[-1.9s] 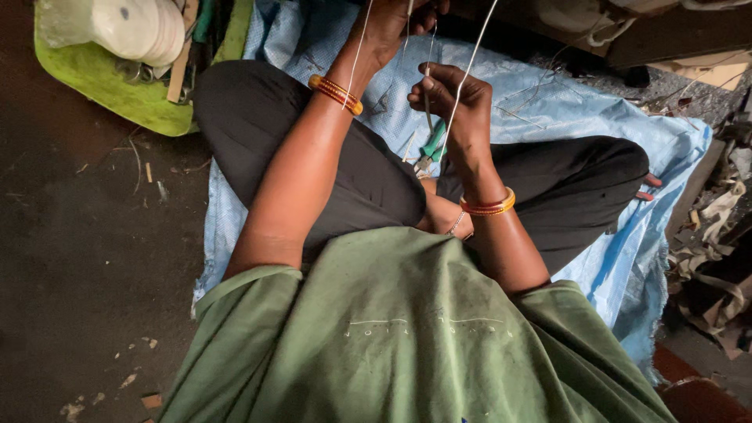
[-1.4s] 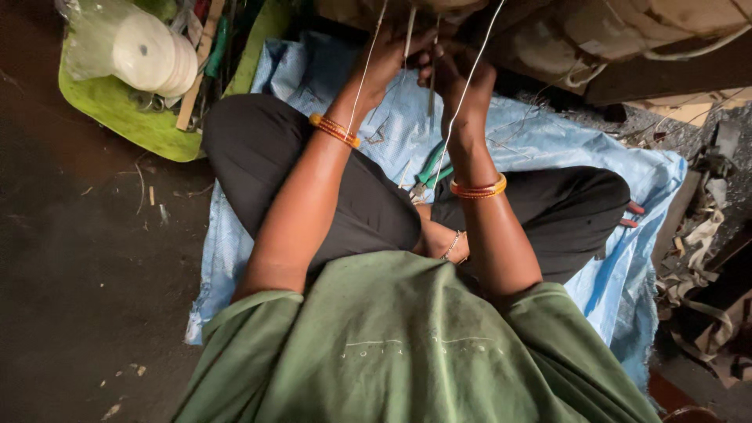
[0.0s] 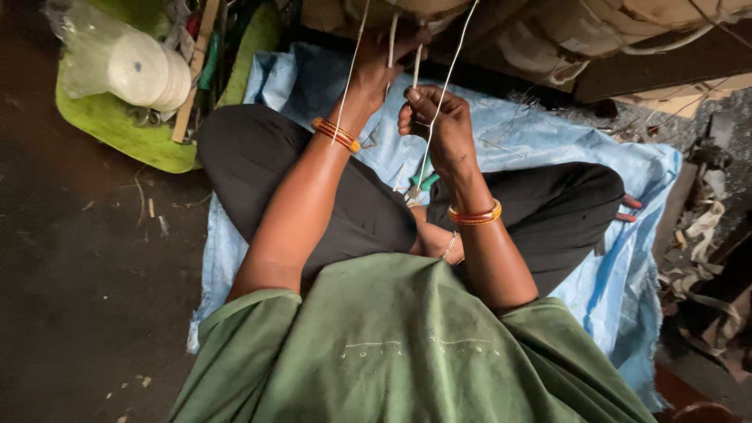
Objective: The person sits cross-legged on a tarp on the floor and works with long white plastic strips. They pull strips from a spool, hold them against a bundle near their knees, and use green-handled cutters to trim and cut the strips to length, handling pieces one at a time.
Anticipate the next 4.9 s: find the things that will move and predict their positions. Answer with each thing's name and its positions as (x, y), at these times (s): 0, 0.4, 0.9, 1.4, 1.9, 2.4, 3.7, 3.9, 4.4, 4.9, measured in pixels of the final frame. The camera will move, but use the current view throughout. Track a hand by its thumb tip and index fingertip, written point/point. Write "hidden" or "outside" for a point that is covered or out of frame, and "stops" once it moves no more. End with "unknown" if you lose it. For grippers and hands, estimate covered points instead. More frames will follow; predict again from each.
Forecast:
short white sleeve piece: (417, 68) (406, 68) (400, 41) (387, 52) (379, 30) (375, 32) hidden hidden hidden hidden
short white sleeve piece: (392, 40) (381, 37) (381, 37) (372, 20) (373, 20) (374, 21) hidden hidden hidden hidden
thin white wire: (351, 68) (351, 68) (349, 52) (327, 22) stops
left hand: (427, 33)/(427, 29) (422, 55)/(430, 48) (346, 29)/(357, 30) (394, 50)/(381, 64) (393, 31)/(378, 40) (348, 70)/(368, 62) (370, 40)/(385, 35) stops
right hand: (413, 93)/(407, 98) (403, 95)/(398, 103) (402, 72)/(394, 71) (384, 71)/(380, 66) (376, 57)/(367, 52) (374, 57)/(368, 46) (375, 49)/(362, 48) (374, 42)/(357, 44) (380, 60)/(387, 48) (386, 52)/(385, 53)

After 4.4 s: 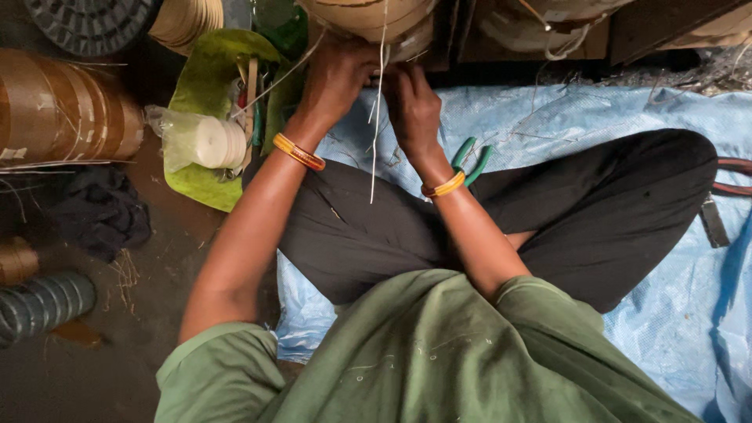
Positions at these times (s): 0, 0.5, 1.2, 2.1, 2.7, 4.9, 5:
right hand: (390, 82)/(392, 69) (395, 73)/(396, 73) (404, 71)/(406, 81) (388, 74)/(393, 64) (393, 71)/(394, 64) (469, 170)/(445, 150) (483, 181)/(462, 158)

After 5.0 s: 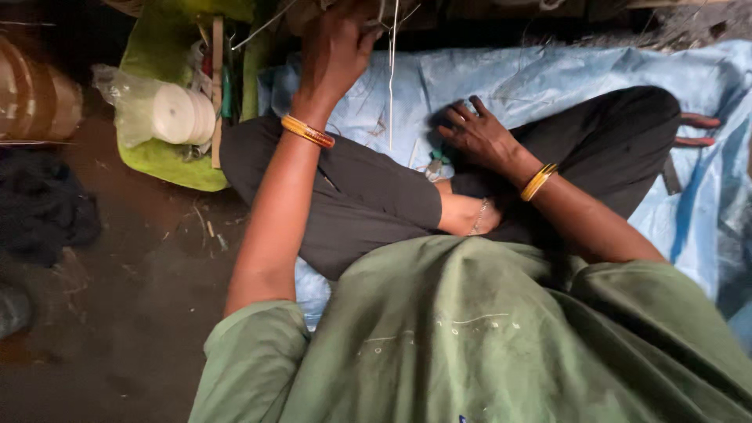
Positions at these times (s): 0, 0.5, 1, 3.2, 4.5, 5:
green-handled cutters: (441, 159) (419, 89) (401, 76) (494, 102) stops
left hand: (377, 25)/(373, 11) (389, 16)/(381, 5) (390, 22)/(386, 14) (367, 34)/(352, 12) (418, 132)/(425, 122) (428, 125)/(434, 118)
right hand: (460, 150)/(438, 128) (413, 108)/(407, 96) (394, 90)/(386, 79) (418, 165)/(409, 158) (573, 25)/outside unknown

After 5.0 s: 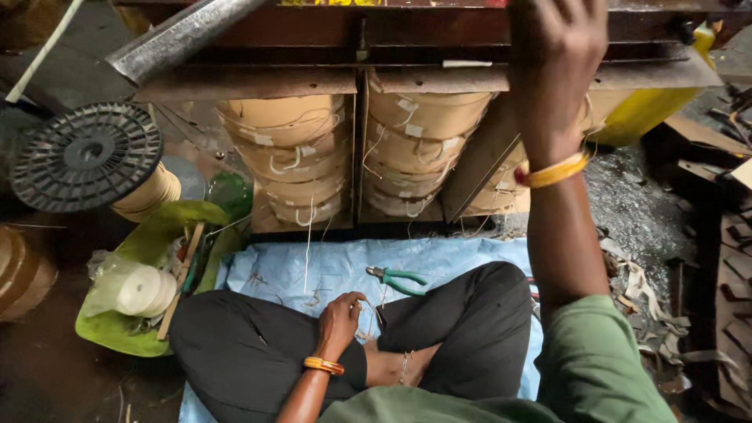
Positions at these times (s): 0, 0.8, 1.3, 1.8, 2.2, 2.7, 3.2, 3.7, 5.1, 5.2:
green-handled cutters: (395, 278) (395, 278) (395, 278) (395, 278) (389, 285) (386, 285) (401, 299) (409, 317) (402, 307) (404, 307)
long white plastic strip: (45, 51) (312, 289) (297, 392) outside outside outside outside outside (234, 415) (234, 415)
left hand: (359, 303)/(362, 298) (375, 333)/(381, 312) (357, 389)/(356, 372) (385, 308)/(396, 309) (381, 292)/(390, 290) (395, 305)/(400, 302) (366, 286)/(369, 285) (377, 291)/(381, 284) (377, 308)/(388, 282) (378, 309)/(390, 284)
right hand: (510, 28)/(508, 22) (402, 318)/(386, 299) (442, 357)/(431, 345) (396, 351)/(388, 337) (404, 307)/(402, 284) (394, 296)/(397, 275) (394, 312)/(392, 311) (402, 325)/(394, 313) (395, 322)/(391, 317) (397, 322)/(395, 319)

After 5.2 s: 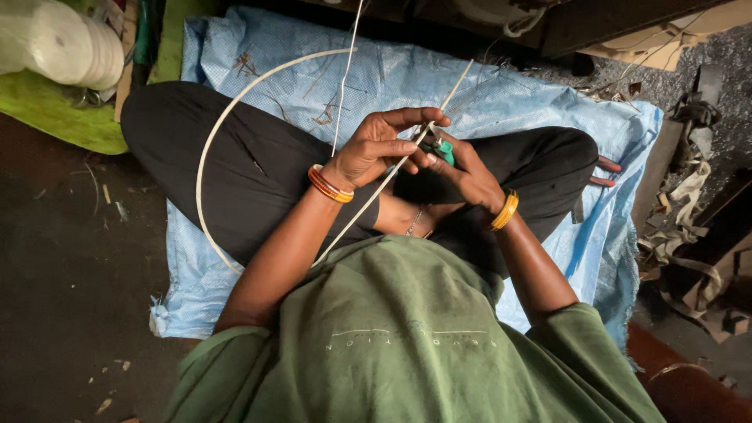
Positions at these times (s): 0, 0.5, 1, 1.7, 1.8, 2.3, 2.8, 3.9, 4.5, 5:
green-handled cutters: (441, 147) (441, 151) (445, 149) (448, 148) (448, 150) (402, 183) (392, 188) (418, 159) stops
long white plastic strip: (220, 253) (220, 255) (223, 260) (225, 264) (224, 265) (223, 269) (220, 270) (194, 263) stops
short white sleeve piece: hidden hidden hidden hidden hidden hidden hidden (407, 108) (395, 149) (386, 155)
short white sleeve piece: hidden hidden hidden hidden hidden hidden hidden (311, 39) (340, 72) (329, 90)
long thin white wire: (345, 73) (345, 73) (345, 73) (345, 73) (345, 73) (345, 73) (345, 73) (345, 73) (387, 51) (374, 58)
left hand: (413, 147)/(437, 115) (418, 148)/(444, 119) (418, 148)/(445, 118) (423, 149)/(449, 115) (423, 150)/(448, 114) (418, 132)/(438, 92) (421, 130)/(439, 87) (336, 27)/(359, 26) (377, 62)/(386, 60) (366, 83)/(376, 87)
right hand: (425, 161)/(422, 154) (432, 160)/(429, 157) (433, 151)/(434, 161) (439, 154)/(439, 158) (441, 153)/(442, 155) (410, 191)/(408, 172) (400, 197)/(402, 188) (409, 107)/(408, 82) (391, 146)/(394, 137) (404, 160)/(399, 144)

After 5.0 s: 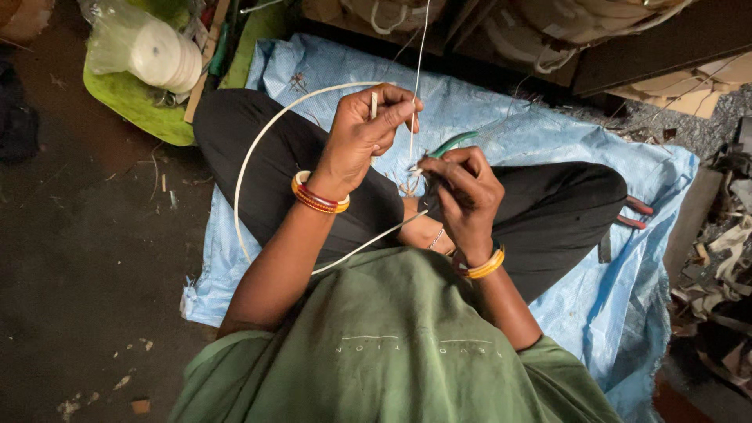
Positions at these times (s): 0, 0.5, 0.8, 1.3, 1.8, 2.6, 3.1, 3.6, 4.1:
short white sleeve piece: (417, 170) (418, 182) (420, 180) (416, 177) (397, 131) (408, 61) (413, 15) (412, 8) outside
short white sleeve piece: (374, 108) (373, 110) (375, 111) (374, 110) (376, 98) (370, 26) (370, 12) (375, 31) hidden
long thin white wire: (417, 80) (416, 97) (417, 99) (414, 98) (400, 61) outside outside outside (414, 30)
left hand: (407, 104)/(415, 109) (411, 111)/(415, 109) (413, 111)/(415, 111) (411, 111)/(415, 109) (406, 96)/(424, 103) (418, 36)/(415, 39) (413, 14)/(422, 12) (410, 24)/(421, 25) (383, 11)/(405, 15)
right hand: (433, 176)/(431, 161) (430, 196)/(432, 186) (431, 195)/(434, 183) (423, 198)/(428, 183) (411, 153)/(420, 141) (404, 92)/(403, 78) (409, 65)/(402, 54) (408, 72)/(400, 67) (406, 78)/(396, 73)

